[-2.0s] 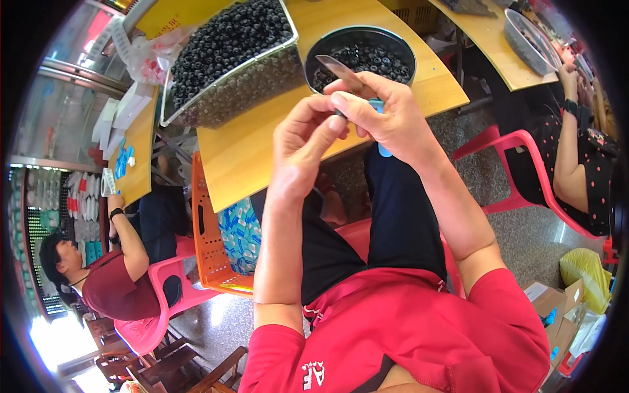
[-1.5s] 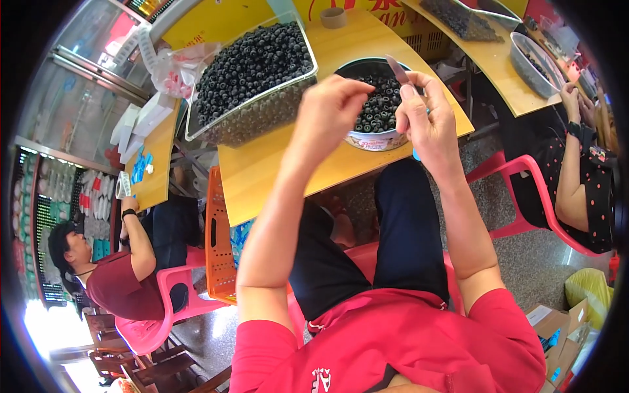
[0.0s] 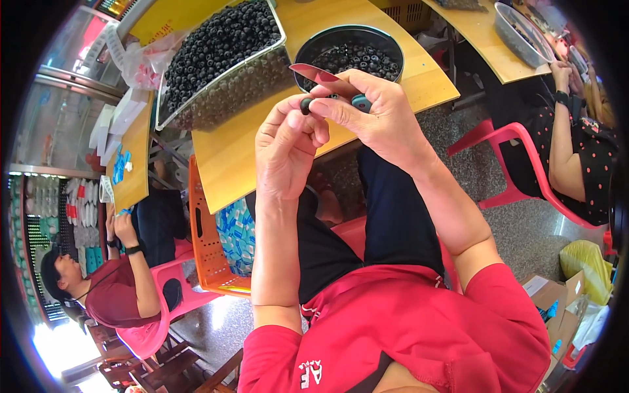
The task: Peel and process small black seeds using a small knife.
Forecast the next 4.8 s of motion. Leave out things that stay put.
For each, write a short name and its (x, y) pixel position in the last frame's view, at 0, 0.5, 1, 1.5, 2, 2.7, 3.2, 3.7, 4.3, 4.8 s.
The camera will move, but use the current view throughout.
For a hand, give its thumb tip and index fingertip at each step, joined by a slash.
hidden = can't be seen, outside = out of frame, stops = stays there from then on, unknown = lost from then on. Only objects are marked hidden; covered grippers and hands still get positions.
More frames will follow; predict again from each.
small knife with blue handle: (339, 86) (336, 94) (311, 108) (310, 105) (309, 103) (325, 91) (317, 99) stops
left hand: (295, 111)/(308, 99) (305, 119)/(312, 104) (295, 113)/(301, 101) (294, 123)/(298, 109) (293, 119)/(296, 107) (305, 114)/(310, 100) (298, 110)/(299, 97) (293, 114)/(297, 101) stops
right hand: (321, 107)/(320, 94) (321, 103)/(317, 100) (318, 111)/(302, 87) (323, 108)/(306, 99) (320, 108)/(304, 97) (319, 95)/(300, 95) (323, 104)/(305, 87) (322, 109)/(302, 96) (322, 107)/(302, 98) (325, 108)/(306, 99)

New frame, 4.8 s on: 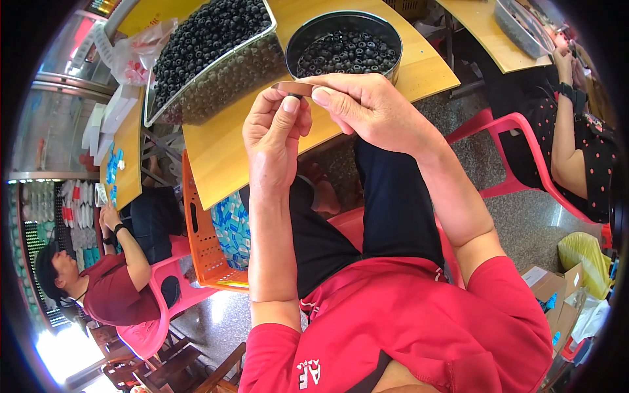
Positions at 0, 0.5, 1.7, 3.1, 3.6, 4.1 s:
small knife with blue handle: (307, 90) (304, 90) (326, 73) (398, 26) (364, 33) (410, 43)
left hand: (290, 97)/(291, 90) (285, 101)/(287, 92) (294, 96)/(299, 82) (252, 28)/(248, 25) (238, 29)/(237, 24) (253, 14)/outside
right hand: (318, 95)/(299, 86) (314, 96)/(301, 86) (329, 79)/(305, 75) (393, 30)/(369, 20) (368, 40)/(349, 37) (410, 48)/(394, 43)

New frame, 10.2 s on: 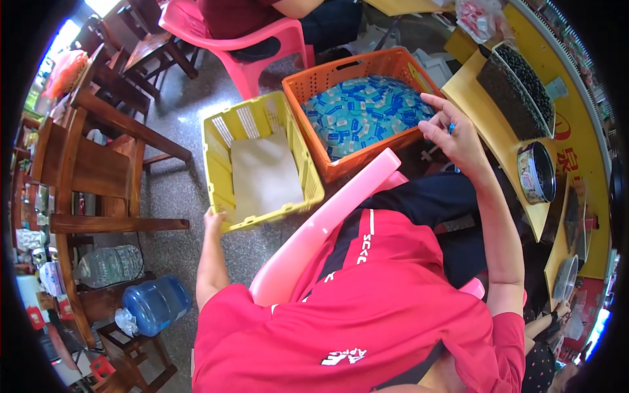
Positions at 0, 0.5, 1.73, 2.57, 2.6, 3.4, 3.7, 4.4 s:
small knife with blue handle: (451, 128) (446, 176) (544, 206) (563, 185) (563, 185) (563, 186) (563, 186) (561, 178)
yellow plastic crate: (259, 163) (270, 158) hidden (430, 94) stops
left hand: (225, 213)/(222, 204) (241, 186)/(233, 176) (539, 112)/(541, 106) (555, 173)/(556, 170) (555, 173)/(556, 170) (558, 174)/(561, 173) (558, 173)/(560, 173) (557, 168)/(557, 169)
right hand: (425, 125)/(425, 97) (440, 176)/(431, 165) (549, 204)/(542, 204) (565, 177)/(561, 177) (565, 177)/(561, 178) (566, 178)/(561, 177) (565, 179)/(561, 176) (563, 182)/(561, 171)

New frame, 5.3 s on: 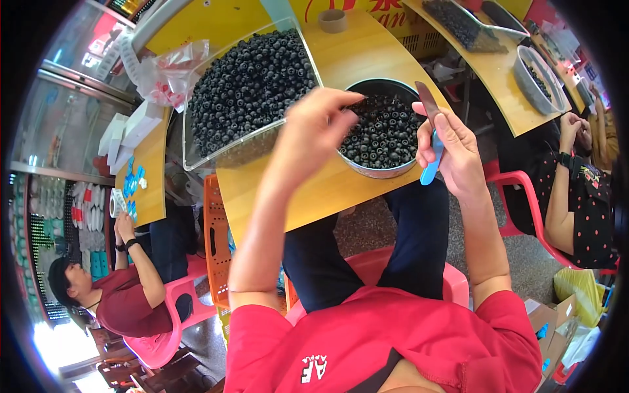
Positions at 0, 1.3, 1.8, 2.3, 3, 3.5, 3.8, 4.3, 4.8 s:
small knife with blue handle: (434, 130) (406, 132) (403, 134) (396, 132) (384, 133) (386, 134) (382, 140) (411, 127) (411, 133)
left hand: (352, 119)/(356, 98) (378, 150)/(376, 130) (379, 147)/(375, 131) (373, 146)/(372, 132) (370, 144)/(370, 135) (366, 144)/(370, 132) (372, 146)/(374, 136) (378, 143)/(380, 113) (298, 80)/(296, 69)
right hand: (439, 116)/(415, 104) (389, 128)/(384, 121) (381, 134)/(380, 131) (398, 129)/(380, 133) (393, 140)/(371, 121) (394, 135)/(371, 119) (391, 140)/(369, 124) (418, 126)/(399, 116) (417, 128)/(397, 123)

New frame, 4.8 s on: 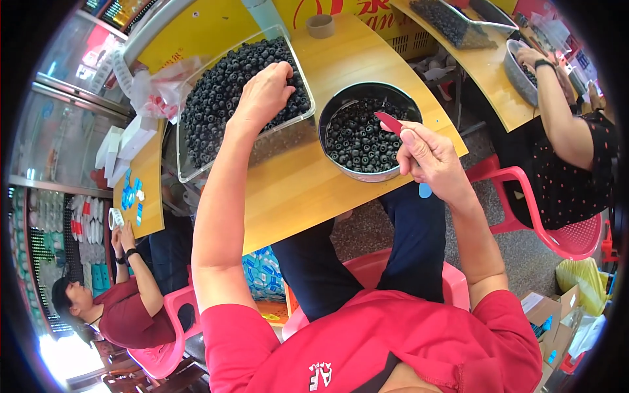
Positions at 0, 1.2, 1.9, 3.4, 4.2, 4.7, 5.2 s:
small knife with blue handle: (403, 136) (395, 142) (398, 143) (376, 145) (392, 143) (382, 137) (376, 141)
left hand: (290, 87)/(287, 76) (366, 155)/(361, 127) (370, 153)/(367, 142) (358, 150)/(361, 143) (357, 149)/(364, 138) (360, 153)/(366, 142) (361, 150)/(364, 146)
right hand: (408, 131)/(388, 127) (376, 137)/(371, 129) (378, 139)/(369, 135) (387, 145)/(360, 132) (373, 142)/(361, 129) (388, 141)/(366, 125) (382, 145)/(361, 127)

